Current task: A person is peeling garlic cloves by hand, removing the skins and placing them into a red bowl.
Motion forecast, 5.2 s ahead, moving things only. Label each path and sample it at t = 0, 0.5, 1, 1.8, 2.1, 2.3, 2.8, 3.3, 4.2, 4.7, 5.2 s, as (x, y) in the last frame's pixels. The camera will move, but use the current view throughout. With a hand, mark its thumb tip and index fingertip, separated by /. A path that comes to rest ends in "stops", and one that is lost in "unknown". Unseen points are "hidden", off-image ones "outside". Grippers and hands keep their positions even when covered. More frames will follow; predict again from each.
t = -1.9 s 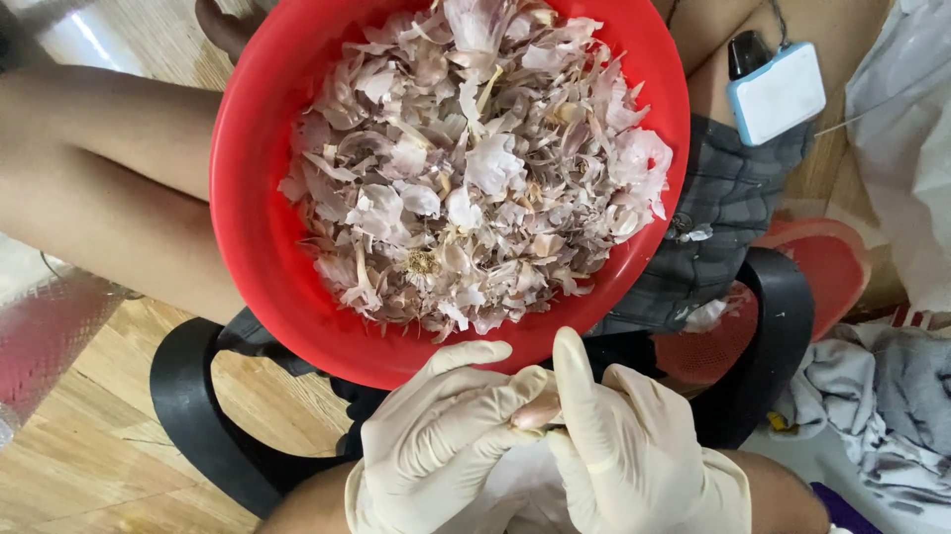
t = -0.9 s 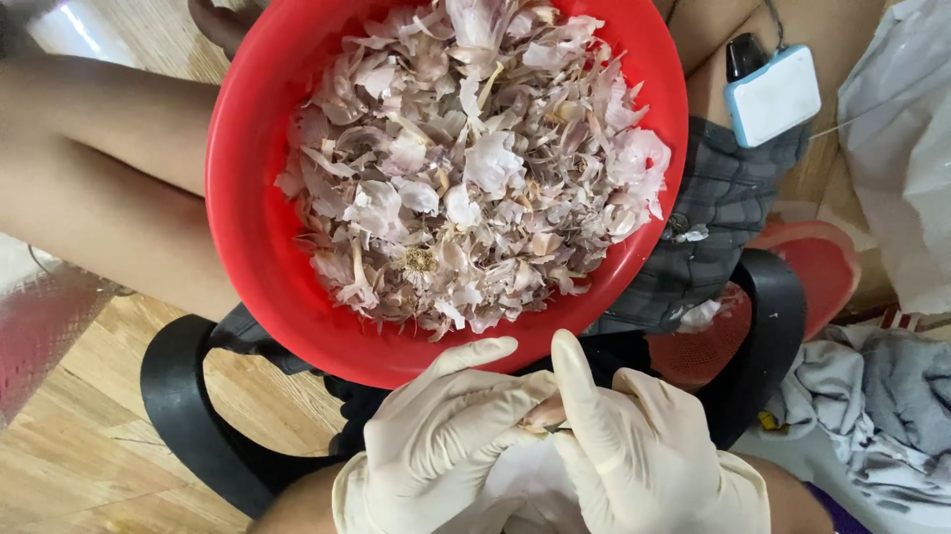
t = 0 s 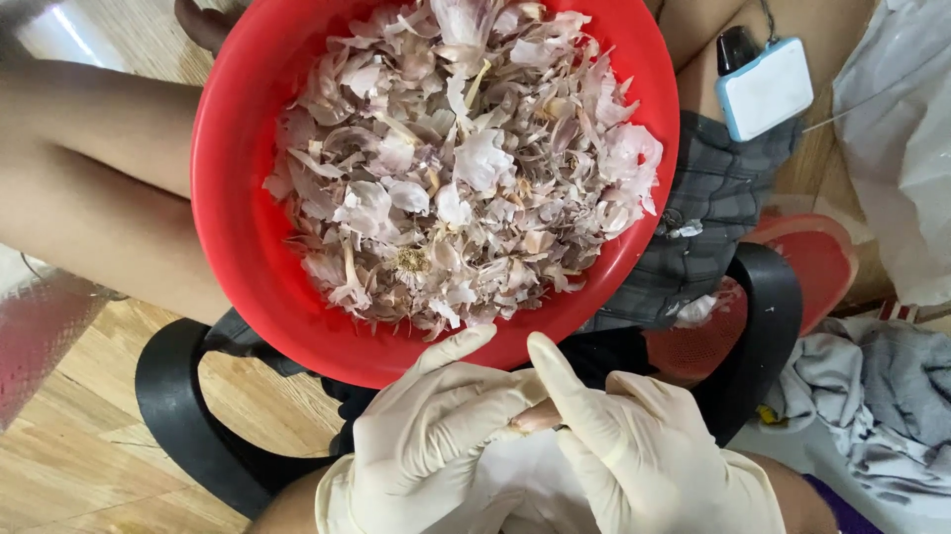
garlic clove: (535, 418) (527, 409) (517, 397) (523, 403) (522, 394) (517, 388) (510, 377) (507, 380) (510, 362) (508, 384) (529, 372)
small knife with wooden handle: hidden hidden hidden (589, 427) (598, 419) (595, 414) (588, 410) (595, 400) (597, 387) (618, 395) (604, 390)
left hand: (528, 421)/(517, 418) (543, 427)/(527, 392) (534, 427)/(520, 374) (523, 429)/(530, 377) (516, 426)/(530, 380) (514, 422)/(527, 377) (508, 408)/(511, 365) (494, 377)/(525, 354) (509, 392)/(508, 341) (511, 406)/(505, 369) (523, 400)/(525, 369)
right hand: (555, 434)/(545, 347) (550, 419)/(527, 356) (542, 406)/(540, 360) (541, 425)/(539, 381) (544, 410)/(541, 385) (540, 404)/(539, 376) (538, 393)/(535, 365) (539, 386)/(537, 373) (541, 373)/(546, 364) (553, 378)/(558, 346) (554, 377)/(553, 362)

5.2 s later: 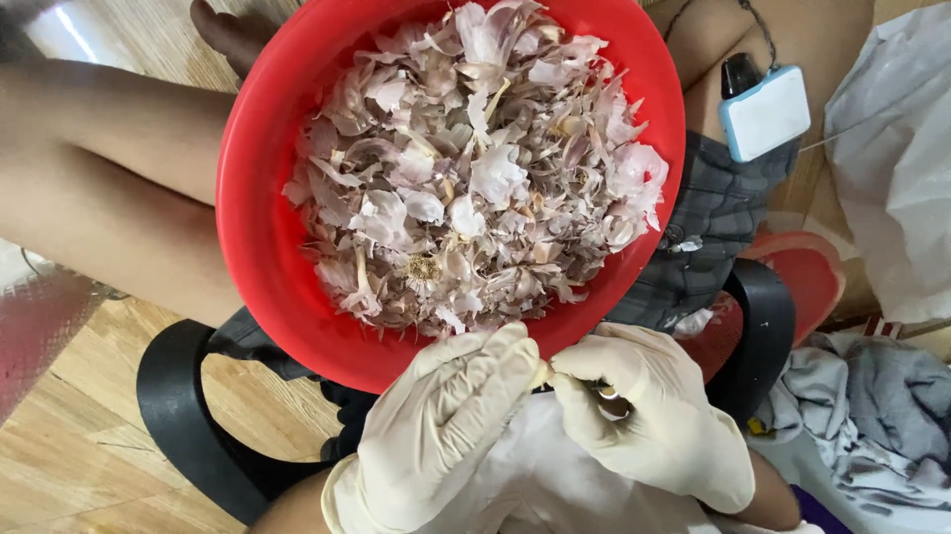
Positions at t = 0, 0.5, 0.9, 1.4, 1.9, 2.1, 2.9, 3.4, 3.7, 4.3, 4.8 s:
garlic clove: (536, 374) (526, 388) (506, 385) (495, 365) (504, 365) (503, 369) (487, 381) (504, 403) (501, 396) (511, 403) (513, 402)
small knife with wooden handle: (608, 393) (599, 400) (604, 391) (621, 407) (562, 426) (574, 423) (623, 413) (642, 389) (653, 374) stops
left hand: (529, 401)/(535, 370) (534, 416)/(529, 359) (496, 409)/(522, 355) (483, 373)/(528, 348) (502, 391)/(513, 342) (507, 396)/(517, 343) (468, 386)/(517, 365) (485, 378)/(526, 428) (481, 387)/(527, 411) (498, 403)/(526, 414) (501, 398)/(531, 410)
right hand: (558, 380)/(559, 365) (547, 396)/(550, 385) (552, 393)/(556, 381) (556, 401)/(545, 358) (513, 390)/(503, 353) (522, 386)/(509, 355) (576, 395)/(575, 339) (564, 435)/(583, 331) (587, 383)/(537, 393) (568, 405)/(543, 393) (574, 396)/(560, 396)

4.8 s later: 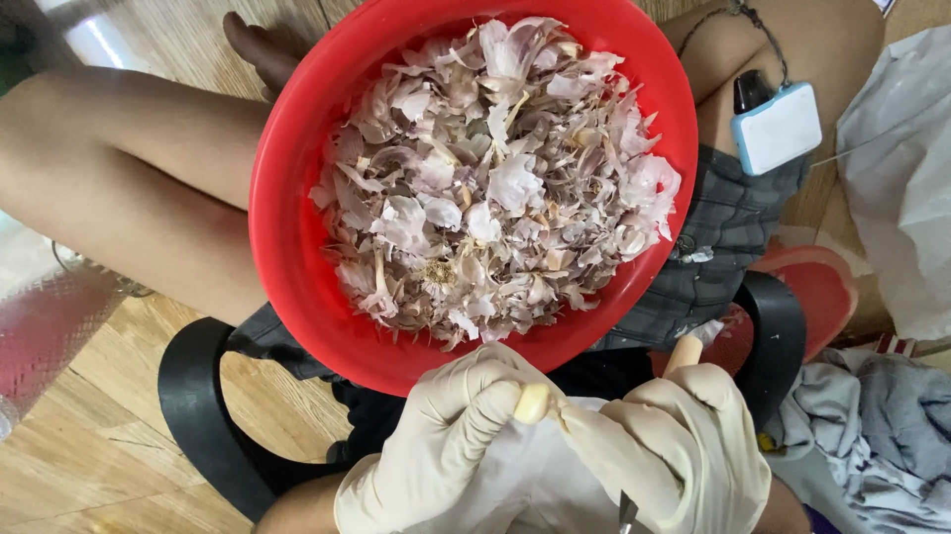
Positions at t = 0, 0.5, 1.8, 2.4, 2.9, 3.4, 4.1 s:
garlic clove: (532, 402) (531, 401) (522, 390) (524, 391) (529, 410) (540, 427) (538, 435)
small knife with wooden handle: (673, 374) (667, 379) (604, 446) (613, 452) (630, 443) (624, 434) (563, 451)
left hand: (521, 398)/(548, 411) (515, 401)/(545, 410) (518, 400)/(538, 371) (519, 401)/(544, 368) (538, 423)/(539, 377) (535, 425)/(550, 408) (536, 438)/(542, 412)
right hand: (590, 400)/(577, 398) (579, 426)/(567, 411) (549, 389)/(553, 375) (547, 397)/(552, 376) (562, 407)/(561, 398) (552, 424)/(554, 407) (579, 425)/(550, 367)

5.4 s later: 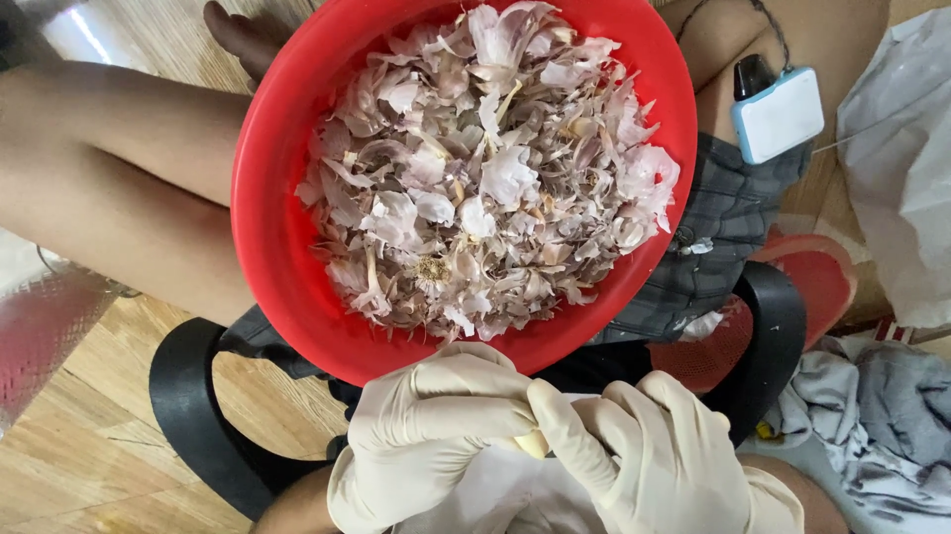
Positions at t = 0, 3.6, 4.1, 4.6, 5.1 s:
garlic clove: (530, 442) (544, 431) (547, 434) (530, 412) (539, 407)
small knife with wooden handle: (557, 451) hidden (624, 472) (644, 499) (606, 505)
left hand: (531, 443)/(529, 427) (549, 433)/(541, 427) (544, 437)/(536, 414) (531, 434)/(526, 394) (548, 431)/(547, 405)

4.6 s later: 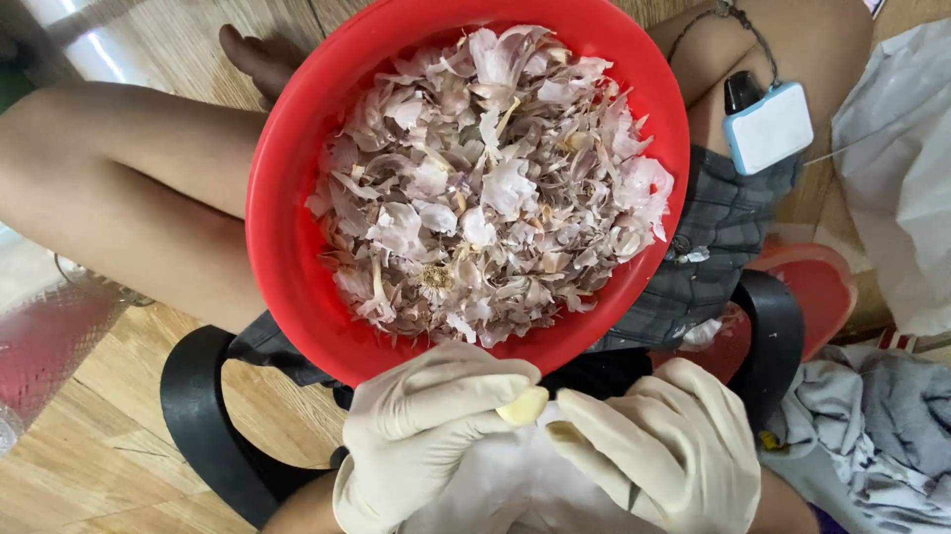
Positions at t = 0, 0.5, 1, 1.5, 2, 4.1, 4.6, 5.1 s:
garlic clove: (523, 405) (532, 399) (533, 400) (531, 401) (531, 405) (536, 386) (533, 394) (523, 406)
small knife with wooden handle: (635, 491) (598, 496) (607, 490) (616, 489) (624, 486) hidden hidden hidden
left hand: (525, 426)/(519, 387) (541, 423)/(539, 396) (544, 416)/(541, 397) (540, 420)/(536, 393) (540, 433)/(536, 381) (536, 408)/(536, 380) (536, 415)/(534, 380) (530, 422)/(531, 387)
right hand: (549, 423)/(568, 380) (599, 400)/(556, 382) (598, 413)/(580, 398) (597, 416)/(581, 390) (603, 410)/(588, 372) unknown

